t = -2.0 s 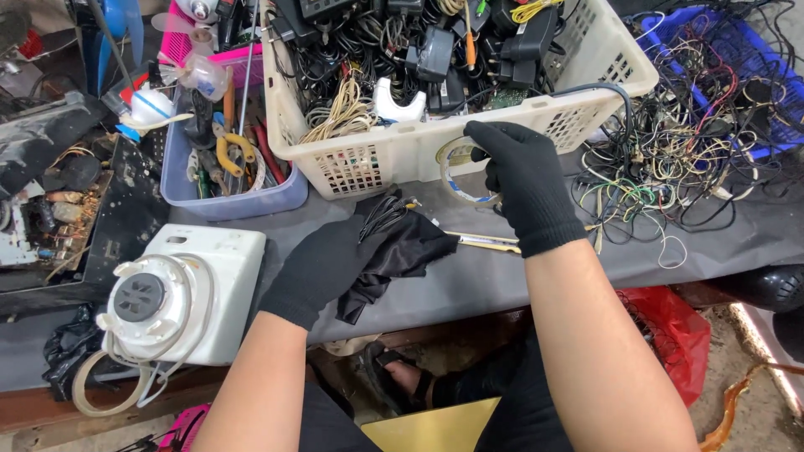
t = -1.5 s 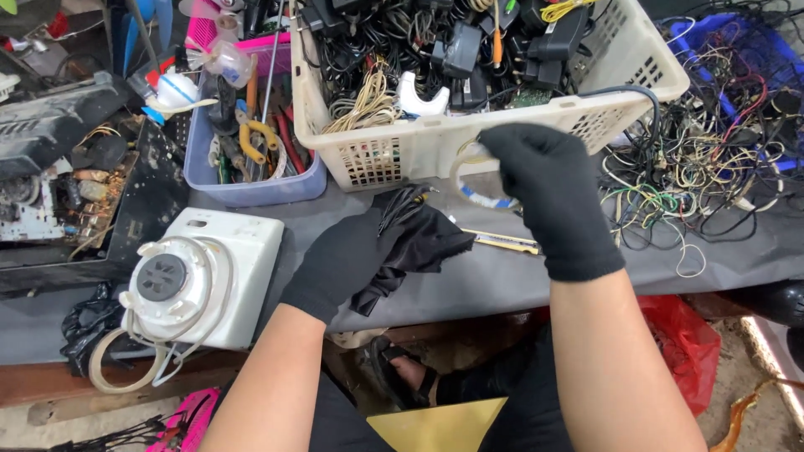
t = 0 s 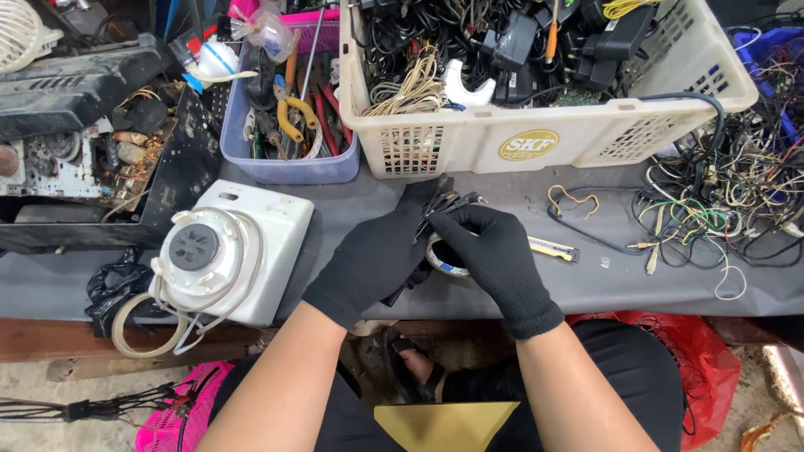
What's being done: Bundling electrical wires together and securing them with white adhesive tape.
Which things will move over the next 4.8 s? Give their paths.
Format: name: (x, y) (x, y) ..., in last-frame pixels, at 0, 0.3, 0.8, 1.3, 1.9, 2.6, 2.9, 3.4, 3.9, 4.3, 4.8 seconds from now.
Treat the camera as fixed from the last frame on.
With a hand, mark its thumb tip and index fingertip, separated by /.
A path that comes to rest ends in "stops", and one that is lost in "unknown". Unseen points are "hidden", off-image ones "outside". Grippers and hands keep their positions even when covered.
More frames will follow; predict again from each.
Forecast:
white adhesive tape roll: (447, 255) (451, 261) (448, 249) (452, 237) (446, 234) (427, 235) (429, 254) (419, 259) (410, 263) (382, 248) (366, 268)
coiled black cable bundle: (440, 210) (441, 212) (448, 205) (441, 201) (433, 190) (440, 204) (437, 215) (424, 232) (400, 225) (382, 219) (364, 234)
left hand: (441, 242)/(415, 223) (454, 240)/(442, 205) (434, 204)/(431, 193) (431, 204)/(424, 194) (433, 199)/(421, 189) (429, 201)/(428, 222) (424, 209)/(424, 225) (417, 218)/(412, 244) (400, 215)/(391, 237) (370, 198)/(374, 210) (345, 211)/(345, 233)
right hand: (436, 217)/(442, 222) (440, 216)/(446, 227) (435, 218)/(444, 225) (434, 220)/(447, 216) (436, 217)/(457, 200) (425, 212)/(429, 210) (443, 229)/(465, 183) (410, 247)/(389, 215) (392, 242)/(390, 231) (390, 234)/(391, 221) (379, 247)/(363, 228)

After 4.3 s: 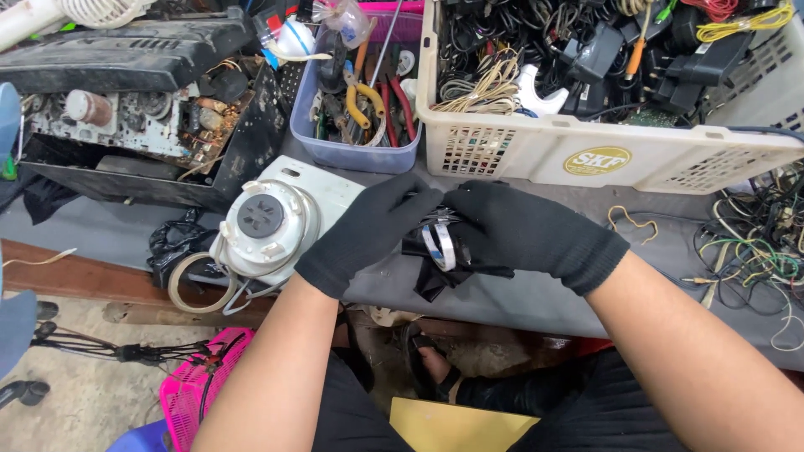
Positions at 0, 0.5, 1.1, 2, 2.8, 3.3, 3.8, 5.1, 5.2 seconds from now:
white adhesive tape roll: (438, 245) (417, 262) (409, 269) (439, 206) (432, 214) (428, 218) (416, 215) (441, 204) (443, 213)
coiled black cable bundle: (442, 216) (421, 229) (409, 229) (427, 173) (422, 186) (413, 227) (408, 254) (430, 187) (439, 180)
left hand: (435, 194)/(434, 206) (406, 203)/(401, 225) (400, 202)/(395, 226) (439, 219)/(435, 224) (438, 223)/(437, 213) (403, 194)/(418, 202) (423, 212)/(428, 216) (439, 246)/(418, 241) (446, 255)/(422, 250)
right hand: (449, 232)/(450, 219) (434, 244)/(419, 222) (417, 235)/(407, 219) (441, 180)/(437, 174) (451, 192)/(449, 190) (441, 237)/(435, 229) (426, 258)/(433, 242) (467, 200)/(478, 188) (473, 194)/(483, 186)

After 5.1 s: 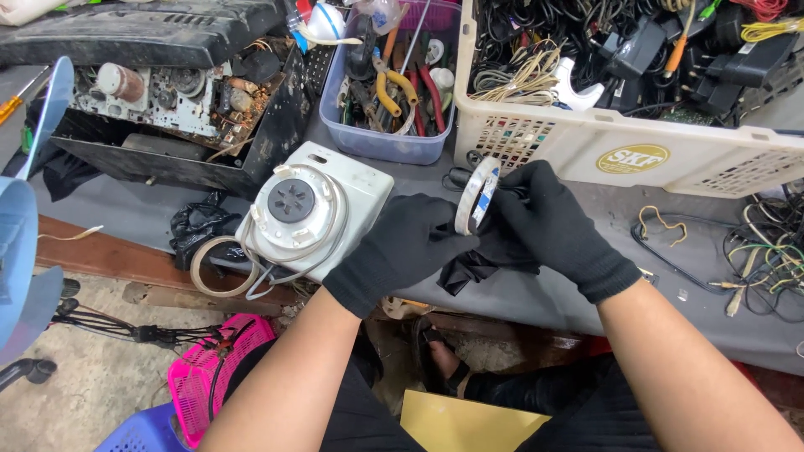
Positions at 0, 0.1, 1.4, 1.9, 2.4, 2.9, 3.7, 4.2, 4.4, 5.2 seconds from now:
white adhesive tape roll: (477, 196) (478, 206) (488, 226) (472, 221) (473, 229) (461, 217) (452, 202) (462, 192) (466, 194) (477, 223)
coiled black cable bundle: (462, 180) (472, 172) (489, 169) (477, 179) (461, 207) (452, 238) (445, 256) (464, 234) (472, 230) (468, 203)
left hand: (474, 239)/(452, 233) (480, 248)/(454, 243) (488, 264)/(468, 265) (458, 243)/(471, 216) (444, 190)/(470, 194) (446, 193)/(460, 207) (467, 245)/(465, 211) (473, 231)/(470, 209) (473, 232)/(469, 213) (484, 274)/(479, 253)
right hand: (501, 194)/(511, 182) (508, 188)/(517, 180) (512, 177)/(510, 167) (507, 183)/(502, 179) (501, 207)/(489, 205) (464, 245)/(464, 238) (466, 246)/(476, 234) (476, 233)/(477, 224) (480, 229)/(481, 220) (500, 207)/(509, 200)

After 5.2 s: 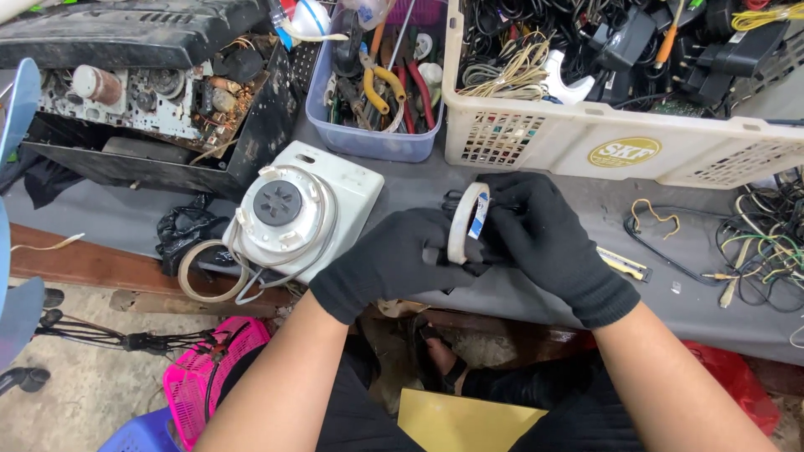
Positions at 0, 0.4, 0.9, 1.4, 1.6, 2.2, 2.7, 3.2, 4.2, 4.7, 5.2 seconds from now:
white adhesive tape roll: (469, 222) (475, 241) (486, 285) (552, 283) (597, 279) (749, 148) (722, 153) (728, 155) (649, 183) stops
coiled black cable bundle: (460, 201) (479, 196) (492, 230) (558, 227) (600, 219) (729, 97) (691, 101) (722, 96) (698, 105) stops
yellow utility knife: (621, 264) (621, 264) (621, 264) (621, 264) (621, 264) (621, 264) (621, 264) (621, 264) (646, 240) (627, 236) outside
left hand: (476, 274)/(471, 253) (455, 256)/(462, 250) (480, 229)/(484, 230) (542, 233)/(532, 243) (586, 225)/(560, 239) (730, 92)/(694, 93) (690, 95)/(671, 80) (713, 99)/(702, 83) (698, 118)/(674, 89) (705, 114)/(676, 86) (703, 103)/(678, 89)
right hand: (492, 205)/(501, 197) (490, 209)/(499, 204) (485, 244)/(490, 233) (550, 244)/(568, 225) (659, 263)/(645, 244) (752, 146)/(715, 144) (727, 137)/(685, 154) (734, 141)/(698, 147) (625, 236)/(652, 215) (622, 252)/(615, 235) outside/(803, 164)

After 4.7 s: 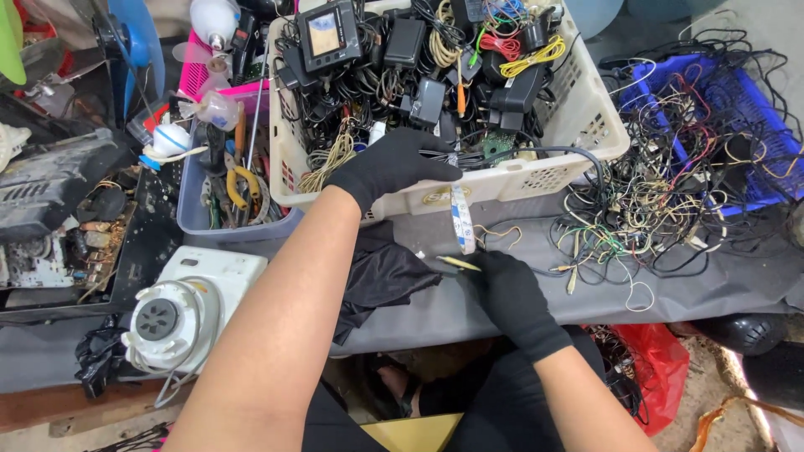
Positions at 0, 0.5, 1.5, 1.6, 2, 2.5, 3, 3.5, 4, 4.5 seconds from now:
coiled black cable bundle: (462, 161) (461, 161) (453, 161) (454, 162) (456, 161) (451, 151) (411, 127) (338, 135) (344, 158) (428, 119)
yellow utility knife: (462, 264) (539, 208) (476, 170) (474, 169) (491, 166) (496, 247) (474, 258) (487, 270) stops
left hand: (460, 175)/(450, 148) (457, 166)/(455, 148) (461, 184)/(457, 152) (461, 184)/(457, 152) (459, 182)/(456, 150) (462, 158)/(455, 147) (419, 146)/(411, 120) (348, 151)/(347, 140) (348, 175)/(350, 137) (370, 157)/(348, 112)
right hand: (471, 274)/(465, 259) (534, 214)/(527, 202) (494, 177)/(498, 177) (493, 178)/(497, 176) (514, 173)/(518, 176) (490, 257)/(495, 244) (475, 264)/(477, 256) (503, 258)/(504, 253) (353, 182)/(318, 134) (441, 129)/(439, 113)

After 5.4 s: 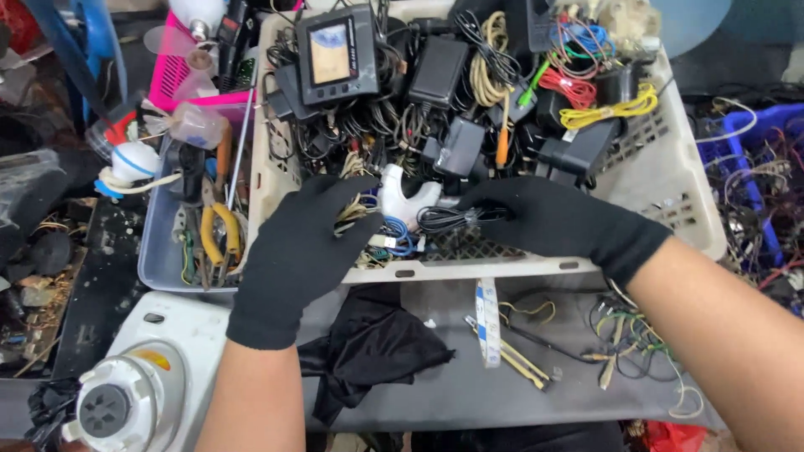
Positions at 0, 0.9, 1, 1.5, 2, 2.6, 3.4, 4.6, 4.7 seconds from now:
left hand: (375, 224)/(379, 181) (379, 215)/(377, 175) (377, 213)/(377, 176) (378, 217)/(375, 175) (359, 208)/(362, 190) (335, 188)/(331, 197) (326, 195)/(329, 189) (329, 190)/(317, 188) (331, 185)/(318, 185)
right hand: (479, 221)/(457, 194) (481, 217)/(492, 205) (478, 216)/(499, 203) (482, 206)/(495, 199) (476, 179)/(502, 190) outside outside outside outside

